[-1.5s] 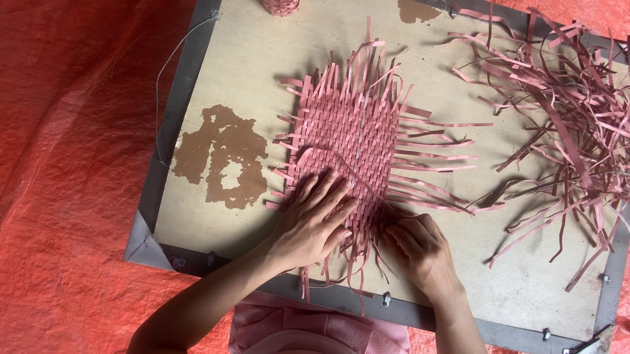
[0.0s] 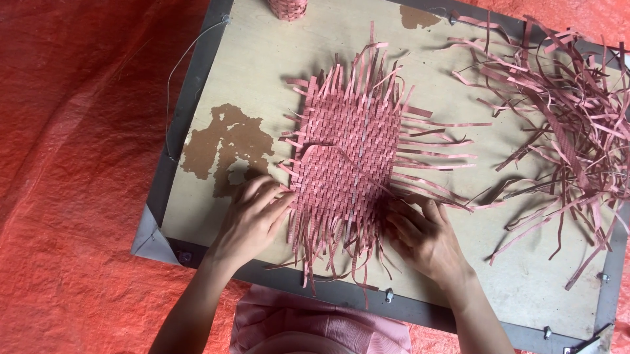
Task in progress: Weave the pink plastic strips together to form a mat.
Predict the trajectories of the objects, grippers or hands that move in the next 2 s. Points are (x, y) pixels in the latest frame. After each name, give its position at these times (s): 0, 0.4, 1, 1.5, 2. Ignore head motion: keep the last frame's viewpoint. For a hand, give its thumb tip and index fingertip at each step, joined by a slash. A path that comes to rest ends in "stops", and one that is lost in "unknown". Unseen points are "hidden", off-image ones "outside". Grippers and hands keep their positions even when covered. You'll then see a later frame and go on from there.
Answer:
right hand: (392, 224)/(389, 218) (391, 223)/(384, 212) (352, 220)/(356, 212) (352, 222)/(352, 218) (350, 219)/(352, 220)

